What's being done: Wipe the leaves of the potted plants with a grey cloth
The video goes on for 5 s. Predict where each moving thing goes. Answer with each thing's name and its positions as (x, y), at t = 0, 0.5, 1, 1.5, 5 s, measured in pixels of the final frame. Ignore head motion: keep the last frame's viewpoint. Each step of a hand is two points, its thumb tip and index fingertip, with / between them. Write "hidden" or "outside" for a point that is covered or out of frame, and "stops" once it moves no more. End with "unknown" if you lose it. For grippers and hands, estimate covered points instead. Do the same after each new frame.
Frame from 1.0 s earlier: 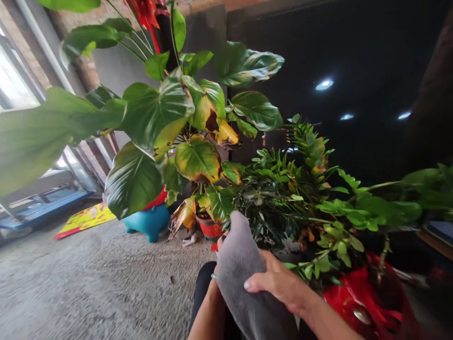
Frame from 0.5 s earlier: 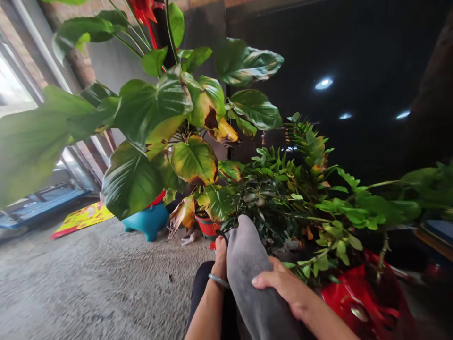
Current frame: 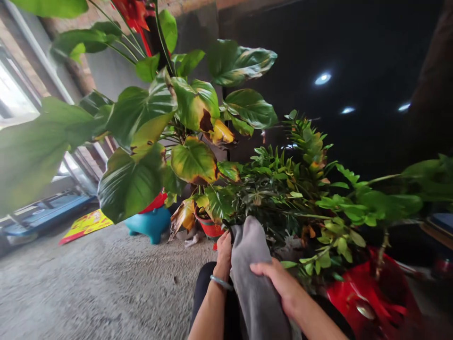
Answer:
grey cloth: (256, 281) (280, 246) (297, 231) (317, 229) (256, 295)
right hand: (253, 265)/(255, 261) (281, 230)/(283, 231) (295, 221)/(299, 220) (313, 221)/(315, 218) (257, 298)/(249, 278)

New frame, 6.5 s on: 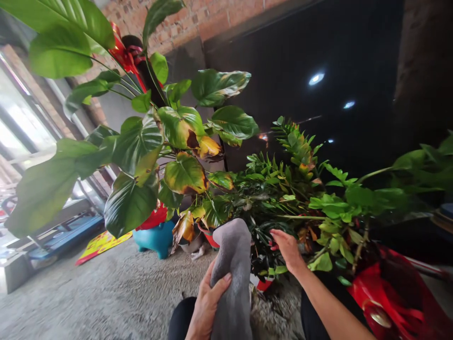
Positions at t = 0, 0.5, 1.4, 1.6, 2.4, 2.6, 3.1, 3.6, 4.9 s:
grey cloth: (234, 277) (246, 244) (246, 205) (248, 270) (233, 210) (253, 254) (232, 249) (219, 234) (223, 284)
left hand: (231, 271)/(225, 254) (250, 238)/(249, 217) (248, 211)/(248, 190) (253, 255)/(261, 234) (233, 210)/(234, 189) (253, 251)/(259, 228) (236, 243)/(234, 222) (220, 231)/(214, 216) (226, 260)/(225, 239)
right hand: (268, 230)/(270, 236) (271, 232)/(274, 243) (276, 236)/(278, 243) (276, 239)/(281, 247) (276, 238)/(279, 244) (276, 238)/(281, 246) stops

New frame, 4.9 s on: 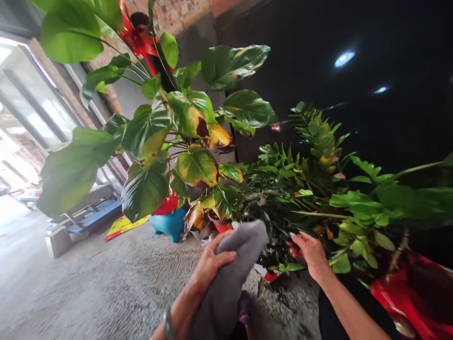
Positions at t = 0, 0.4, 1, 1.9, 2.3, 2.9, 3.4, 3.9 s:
grey cloth: (232, 274) (239, 248) (244, 273) (242, 222) (246, 234) (264, 195) (255, 218) (268, 223)
left hand: (236, 251)/(235, 230) (240, 232)/(237, 217) (245, 248)/(247, 235) (243, 214)/(240, 203) (248, 225)/(246, 205) (259, 200)/(257, 179) (254, 211)/(254, 190) (266, 221)/(267, 197)
right hand: (286, 232)/(293, 243) (285, 232)/(292, 242) (286, 233)/(291, 239) (289, 232)/(292, 238) (291, 232)/(295, 241) (292, 234)/(297, 242) (296, 234)/(292, 235) (303, 236)/(297, 243)

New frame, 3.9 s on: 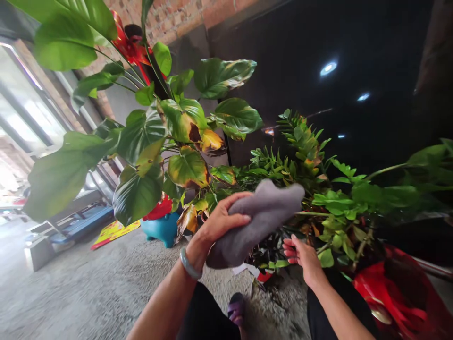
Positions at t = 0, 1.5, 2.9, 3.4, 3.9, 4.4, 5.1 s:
grey cloth: (255, 222) (248, 262) (228, 245) (225, 222) (225, 223) (240, 229) (258, 217)
left hand: (252, 220)/(254, 198) (240, 262)/(242, 237) (228, 231)/(223, 215) (223, 214)/(218, 200) (221, 210)/(219, 200) (235, 216)/(232, 197) (260, 215)/(258, 197)

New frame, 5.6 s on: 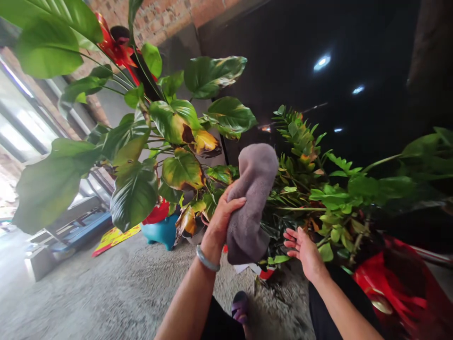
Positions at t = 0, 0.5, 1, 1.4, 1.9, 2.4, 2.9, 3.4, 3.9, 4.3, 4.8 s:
grey cloth: (251, 202) (252, 211) (254, 234) (258, 270) (262, 266) (239, 258) (223, 224) (215, 207) (214, 220) (234, 277) (242, 283)
left hand: (247, 202)/(245, 182) (250, 205)/(248, 186) (251, 230)/(253, 204) (265, 272)/(275, 250) (263, 269)/(269, 246) (244, 244)/(238, 225) (225, 216)/(217, 204) (212, 202)/(204, 190) (209, 210)/(200, 197) (234, 259)/(234, 238) (239, 268)/(244, 250)
right hand: (295, 227)/(286, 231) (295, 228)/(288, 233) (297, 228)/(289, 233) (298, 228)/(289, 236) (291, 229)/(285, 237) (290, 229)/(284, 236) (283, 234)/(278, 233) stops

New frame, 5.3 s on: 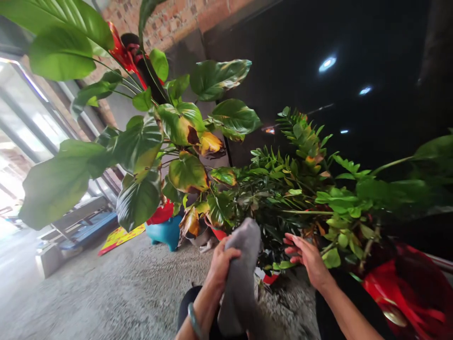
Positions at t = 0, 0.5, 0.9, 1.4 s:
grey cloth: (241, 274) (242, 253) (236, 205) (267, 271)
left hand: (237, 248)/(237, 235) (240, 236)/(237, 223) (232, 204)/(224, 188) (265, 261)/(256, 233)

